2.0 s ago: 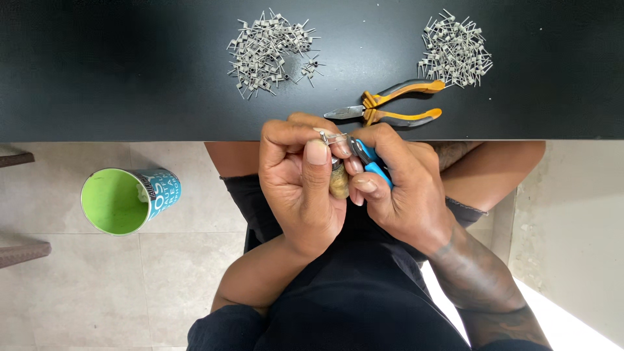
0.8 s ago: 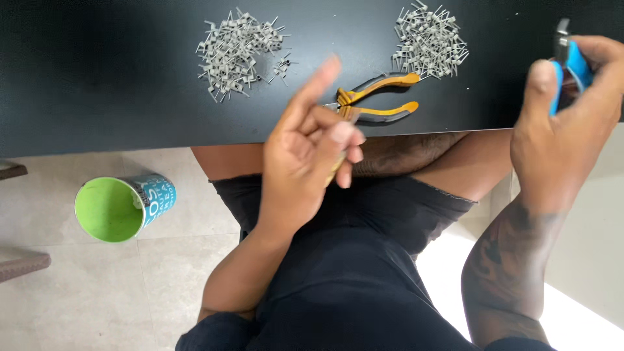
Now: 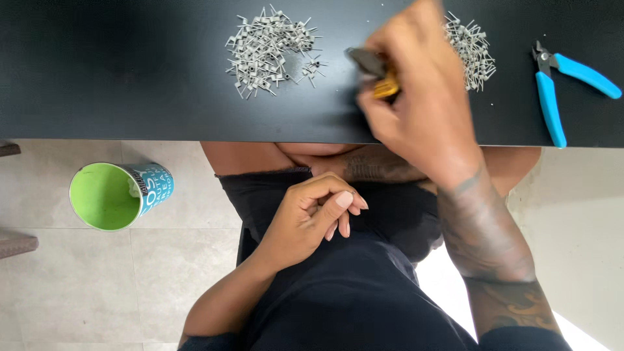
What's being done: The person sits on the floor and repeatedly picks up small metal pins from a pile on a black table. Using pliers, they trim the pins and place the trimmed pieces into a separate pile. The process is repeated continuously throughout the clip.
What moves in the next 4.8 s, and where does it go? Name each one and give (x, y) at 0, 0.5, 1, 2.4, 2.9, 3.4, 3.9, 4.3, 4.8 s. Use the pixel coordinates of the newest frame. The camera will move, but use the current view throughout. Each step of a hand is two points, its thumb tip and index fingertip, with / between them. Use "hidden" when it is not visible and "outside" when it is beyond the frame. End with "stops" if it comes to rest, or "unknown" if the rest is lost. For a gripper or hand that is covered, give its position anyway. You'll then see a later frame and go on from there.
orange and black pliers: (382, 80) (331, 86) (436, 184) (360, 208) (364, 207) (370, 208) (374, 223) (396, 240) (392, 269)
wooden-handled metal rod tool: (336, 194) (333, 198) (331, 202) (298, 201) (301, 194) (324, 189) (301, 213) (317, 230) (345, 310)
small metal coil pin: hidden hidden (374, 177) (324, 179) (328, 177) (336, 182) (340, 200) (354, 228) (343, 311)
left hand: (348, 193)/(362, 207) (338, 195)/(353, 206) (362, 204)/(366, 156) (325, 193)/(323, 182) (317, 186)/(317, 176) (320, 187)/(324, 187) (328, 194)/(333, 217) (339, 209)/(343, 215) (348, 302)/(334, 335)
right hand: (392, 91)/(377, 57) (319, 78)/(339, 75) (377, 174)/(393, 166) (341, 204)/(336, 179) (346, 204)/(341, 191) (349, 207)/(343, 192) (353, 214)/(349, 204) (375, 226)/(370, 209) (382, 268)/(359, 254)

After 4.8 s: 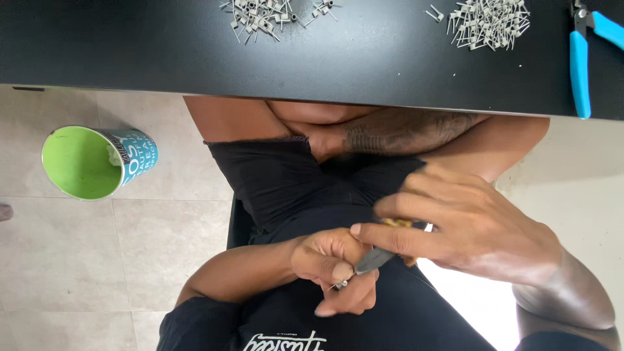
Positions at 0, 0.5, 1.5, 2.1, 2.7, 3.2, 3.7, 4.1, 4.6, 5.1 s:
orange and black pliers: (395, 242) (417, 191) (389, 190) (391, 185) (393, 178) (375, 195) (348, 213) (356, 207) (355, 211) (358, 216)
wooden-handled metal rod tool: (342, 284) (344, 170) (343, 163) (329, 188) (335, 178) (312, 190) (279, 210) (294, 223) stops
small metal coil pin: (341, 285) (346, 177) (345, 164) (348, 164) (338, 157) (313, 190) (284, 209) (296, 219) stops
left hand: (347, 276)/(330, 309) (340, 177)/(364, 185) (335, 154)/(344, 187) (341, 153)/(345, 195) (333, 163)/(338, 153) (304, 184)/(302, 181) (279, 208)/(271, 204) (287, 218)/(290, 214) (286, 215)/(286, 215) (292, 224)/(290, 218)
right hand: (384, 241)/(359, 226) (387, 190)/(381, 173) (365, 179)/(361, 167) (370, 177)/(362, 171) (390, 155)/(369, 152) (389, 160)/(351, 164) (356, 187)/(322, 178) (338, 197)/(322, 171) (344, 204)/(323, 176) (366, 195)/(332, 180)

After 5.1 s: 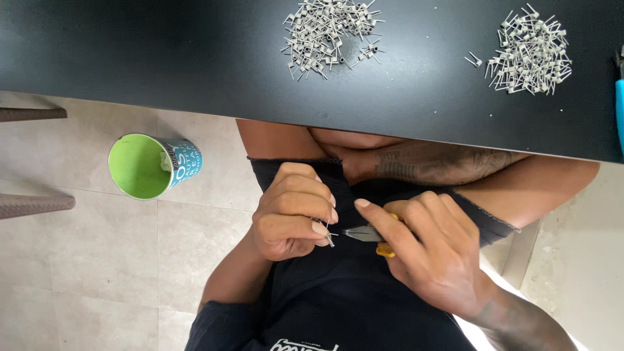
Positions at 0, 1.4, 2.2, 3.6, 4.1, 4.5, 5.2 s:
blue-handled flush cutters: (620, 93) (620, 93) (620, 93) (620, 93) (620, 93) outside (411, 177)
orange and black pliers: (387, 237) (389, 260) (384, 222) (383, 225) (419, 95) (425, 105) (425, 105)
wooden-handled metal rod tool: (329, 239) (323, 274) (356, 181) (356, 186) (357, 188) (358, 196) (383, 197)
small metal coil pin: (328, 234) (327, 270) (356, 186) (356, 192) (357, 192) (363, 171) (380, 161)
left hand: (324, 237)/(323, 231) (317, 260)/(321, 263) (355, 179)/(345, 194) (351, 186)/(342, 197) (354, 194)/(349, 203) (355, 172)/(356, 174) (366, 168)/(369, 165)
right hand: (396, 218)/(365, 201) (383, 229)/(365, 229) (365, 222)/(356, 197) (367, 223)/(364, 202) (453, 106)/(459, 68) outside (426, 202)/(387, 162)

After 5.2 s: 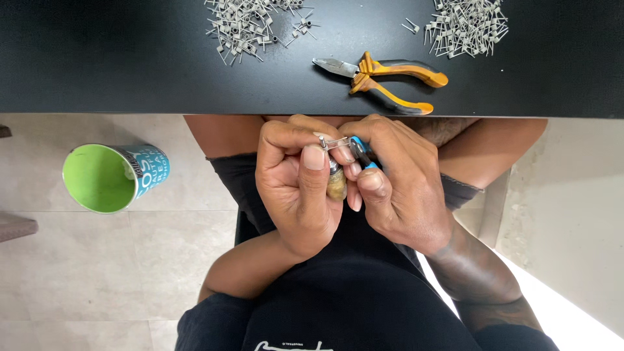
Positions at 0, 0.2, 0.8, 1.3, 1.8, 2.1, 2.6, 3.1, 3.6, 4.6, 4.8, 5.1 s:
blue-handled flush cutters: (363, 156) (362, 156) (379, 157) (432, 140) (414, 146) (408, 150) (430, 142) (561, 45) (563, 36) stops
wooden-handled metal rod tool: (335, 180) (334, 181) (345, 178) (371, 163) (374, 169) (373, 170) (382, 161) (344, 187) hidden hidden (328, 176) (337, 184)
small metal coil pin: (328, 143) (327, 142) (339, 140) (373, 123) (374, 129) (373, 128) (385, 118) hidden hidden hidden hidden hidden
small metal coil pin: hidden hidden hidden hidden hidden hidden hidden hidden hidden hidden (408, 116) (390, 154)
left hand: (313, 153)/(318, 149) (313, 150)/(318, 148) (326, 148)/(330, 145) (359, 132)/(360, 130) (364, 133)/(362, 133) (362, 133)/(359, 133) (371, 125)/(365, 125) (349, 150)/(364, 156) (373, 174)/(387, 187) (365, 176)/(379, 185) (354, 173)/(367, 152) (372, 186)/(382, 136)
right hand: (374, 181)/(341, 143) (369, 184)/(342, 150) (384, 182)/(348, 150) (448, 159)/(382, 129) (421, 174)/(372, 139) (410, 171)/(373, 148) (446, 168)/(387, 140) (535, 42)/(579, 28) (400, 33)/(414, 9) (338, 35)/(362, 53) (395, 118)/(395, 99) (393, 158)/(394, 149)

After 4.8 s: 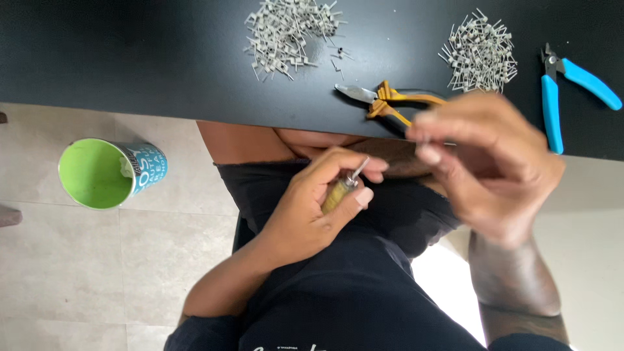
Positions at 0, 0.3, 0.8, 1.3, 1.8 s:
orange and black pliers: (390, 102) (390, 102) (390, 102) (390, 102) (429, 120)
wooden-handled metal rod tool: (339, 191) (349, 200) (336, 199) (333, 203) (303, 193)
small metal coil pin: (423, 141) (402, 175) (387, 171) (372, 186) (331, 168)
left hand: (366, 190)/(379, 171) (383, 205)/(396, 158) (373, 207)/(373, 164) (368, 213)/(374, 167) (334, 185)/(328, 164)
right hand: (410, 142)/(413, 125) (404, 180)/(406, 170) (395, 175)/(399, 169) (374, 189)/(367, 177) (406, 136)/(391, 88)

